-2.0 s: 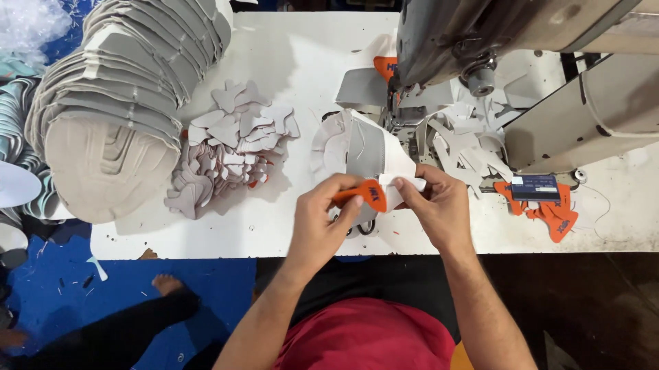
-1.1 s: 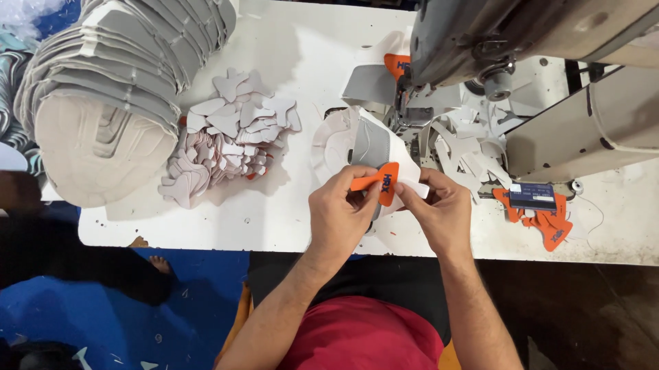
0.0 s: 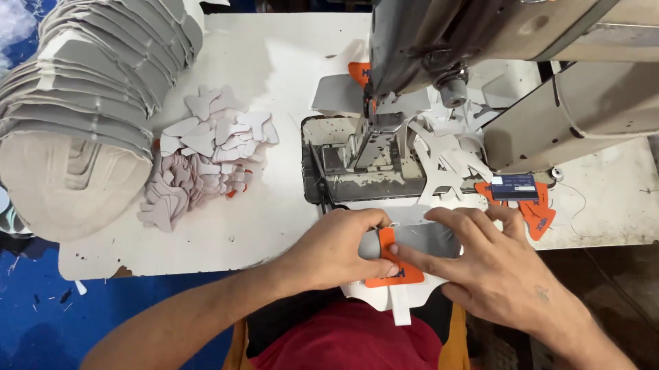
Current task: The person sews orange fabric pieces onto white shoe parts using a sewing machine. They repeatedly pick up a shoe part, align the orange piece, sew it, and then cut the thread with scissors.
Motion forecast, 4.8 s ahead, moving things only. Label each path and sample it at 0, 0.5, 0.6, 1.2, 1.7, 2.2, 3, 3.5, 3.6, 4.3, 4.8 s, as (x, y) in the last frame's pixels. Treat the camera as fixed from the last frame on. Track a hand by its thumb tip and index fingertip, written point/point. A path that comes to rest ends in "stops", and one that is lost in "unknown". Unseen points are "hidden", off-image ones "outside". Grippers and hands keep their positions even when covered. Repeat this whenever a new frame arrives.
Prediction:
grey and white shoe upper with orange patch: (352, 92) (352, 92) (352, 92) (351, 67) (352, 55) (351, 46) (349, 30) (347, 32) (347, 35) (309, 104) (308, 106)
grey and white shoe upper: (412, 252) (389, 145) (389, 143) (388, 138) (382, 130) (388, 123) (354, 122) (354, 125) (353, 128) (366, 147) (365, 140)
orange HRX patch: (392, 264) (376, 149) (376, 146) (376, 136) (372, 127) (366, 115) (355, 96) (354, 98) (353, 101) (363, 136) (363, 126)
left hand: (395, 272)/(384, 241) (378, 158)/(360, 119) (377, 152)/(358, 115) (373, 145)/(355, 106) (365, 127)/(358, 89) (359, 99)/(379, 79) (350, 107)/(347, 71) (349, 108)/(342, 72) (349, 109)/(341, 73) (366, 148)/(341, 136) (366, 135)/(341, 125)
right hand: (450, 274)/(397, 251) (417, 173)/(384, 136) (422, 169)/(384, 130) (427, 163)/(397, 132) (424, 153)/(399, 132) (388, 170)/(380, 131) (415, 128)/(392, 111) (415, 128)/(391, 108) (414, 126)/(394, 111) (403, 97)/(403, 82) (390, 82)/(393, 73)

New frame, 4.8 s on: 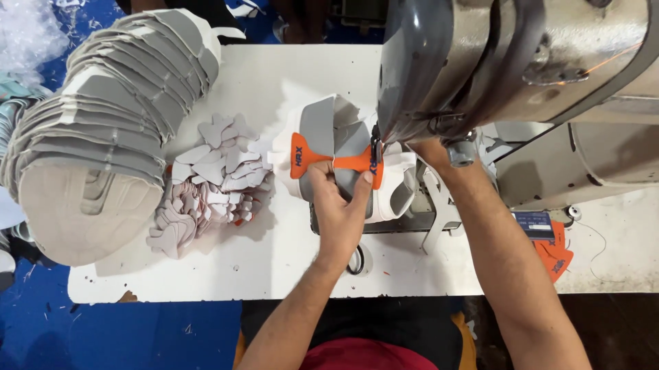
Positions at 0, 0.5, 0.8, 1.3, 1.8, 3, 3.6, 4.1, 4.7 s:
grey and white shoe upper with orange patch: (311, 144) (310, 133) (317, 138) (299, 155) (273, 24) hidden hidden hidden hidden
orange HRX patch: (367, 163) (371, 149) (371, 149) (371, 149) (368, 154) (356, 137) (360, 136) (366, 172) (371, 170)
black scissors: (353, 257) (353, 257) (336, 259) (336, 236) (345, 254) stops
left hand: (368, 175)/(343, 164) (331, 194)/(307, 176) (308, 172)/(292, 158) (295, 185)/(277, 182) (340, 167)/(347, 156) (357, 159)/(357, 152) (335, 140)/(334, 116) (356, 212)/(362, 178) (378, 213)/(371, 181)
right hand: (396, 118)/(400, 109) (397, 223)/(397, 213) (343, 259)/(351, 225) (330, 247)/(340, 232) (384, 242)/(390, 229) (407, 192)/(394, 167) (408, 199)/(394, 171) (424, 179)/(401, 167) (419, 159)/(401, 150)

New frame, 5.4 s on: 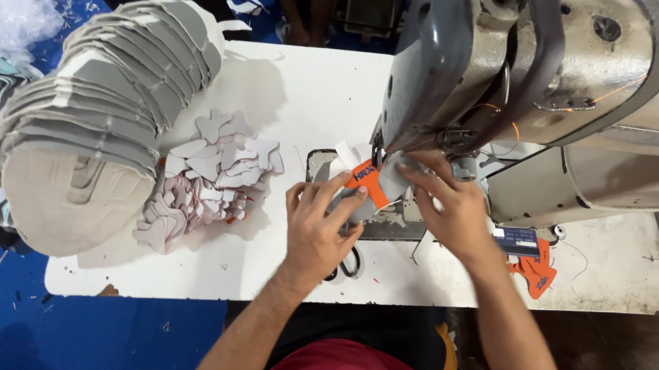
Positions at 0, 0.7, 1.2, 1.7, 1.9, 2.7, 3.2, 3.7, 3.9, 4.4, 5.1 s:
grey and white shoe upper: (375, 185) (378, 180) (377, 185) (372, 188) (367, 185) (369, 186) (367, 180) (375, 165) (376, 166) (368, 149) (357, 149)
orange HRX patch: (367, 180) (369, 178) (367, 182) (360, 185) (358, 182) (371, 185) (370, 175) (370, 156) (371, 158) (366, 142) (367, 140)
left hand: (357, 225)/(363, 193) (360, 227)/(366, 194) (355, 226)/(362, 196) (338, 223)/(349, 199) (336, 224)/(347, 200) (369, 230)/(372, 200) (374, 221)/(372, 191) (345, 190)/(357, 170) (346, 181)/(357, 168) (345, 183)/(350, 163) (60, 254)/(48, 260)

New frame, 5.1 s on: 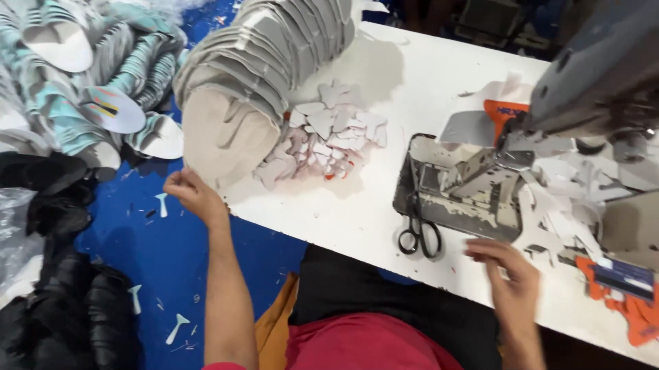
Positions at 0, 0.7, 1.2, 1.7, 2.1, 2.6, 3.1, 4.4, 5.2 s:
grey and white shoe upper: (227, 139) (439, 215) (452, 202) (447, 197) (444, 198) (437, 207) (438, 204) (445, 186) (446, 183)
orange HRX patch: hidden hidden hidden hidden hidden hidden (379, 122) (432, 236) (453, 213)
left hand: (191, 171)/(182, 173) (388, 190)/(378, 169) (473, 227)/(468, 200) (462, 226)/(454, 195) (459, 223)/(453, 201) (400, 148)/(397, 140) (377, 127)/(370, 124) (425, 230)/(425, 218) (447, 208)/(444, 202)
right hand: (483, 257)/(469, 248) (476, 254)/(481, 238) (499, 245)/(493, 223) (487, 232)/(479, 221) (481, 235)/(475, 223) (470, 236)/(474, 232) (474, 232)/(477, 228) (471, 219)/(477, 209) (467, 221)/(477, 208)

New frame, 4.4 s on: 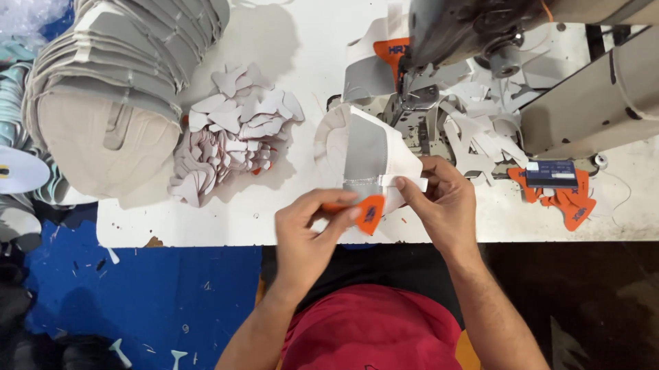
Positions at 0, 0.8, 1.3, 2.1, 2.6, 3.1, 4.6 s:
grey and white shoe upper: (379, 72) (379, 72) (379, 72) (379, 72) (379, 72) (375, 51) hidden
grey and white shoe upper: (367, 154) (366, 152) (359, 162) (431, 236) (404, 133) (405, 123) (414, 98)
orange HRX patch: (364, 212) (378, 182) (367, 194) (417, 241) (397, 133) (396, 122) (390, 84)
left hand: (355, 207)/(352, 195) (370, 179)/(366, 173) (365, 195)/(358, 180) (413, 249)/(403, 217) (399, 136)/(378, 95) (397, 123)/(377, 86) (385, 72)/(415, 45)
right hand: (399, 181)/(403, 169) (396, 184)/(403, 168) (386, 198)/(396, 185) (474, 258)/(425, 217) (446, 157)/(412, 115) (448, 144)/(416, 107) (410, 136)/(405, 97)

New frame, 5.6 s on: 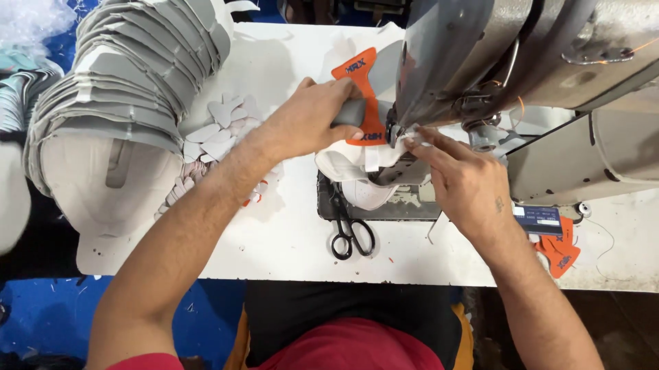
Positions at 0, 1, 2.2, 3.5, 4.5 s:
grey and white shoe upper: (366, 67) (343, 103) (317, 132) (268, 7) hidden
orange HRX patch: (357, 71) (322, 123) (328, 154) hidden hidden
grey and white shoe upper: (369, 152) (384, 171) (386, 158) (378, 159) (386, 152)
orange HRX patch: (371, 127) (373, 154) (381, 135) (375, 140) (377, 121)
black scissors: (346, 223) (346, 223) (345, 231) (371, 231) (371, 231)
left hand: (359, 135)/(355, 100) (371, 167)/(357, 136) (326, 183)/(301, 170) (383, 154)/(378, 140) (375, 145)/(379, 136)
right hand: (435, 160)/(411, 143) (437, 133)/(437, 126) (350, 245)/(357, 219) (401, 207)/(404, 183) (419, 187)/(409, 160)

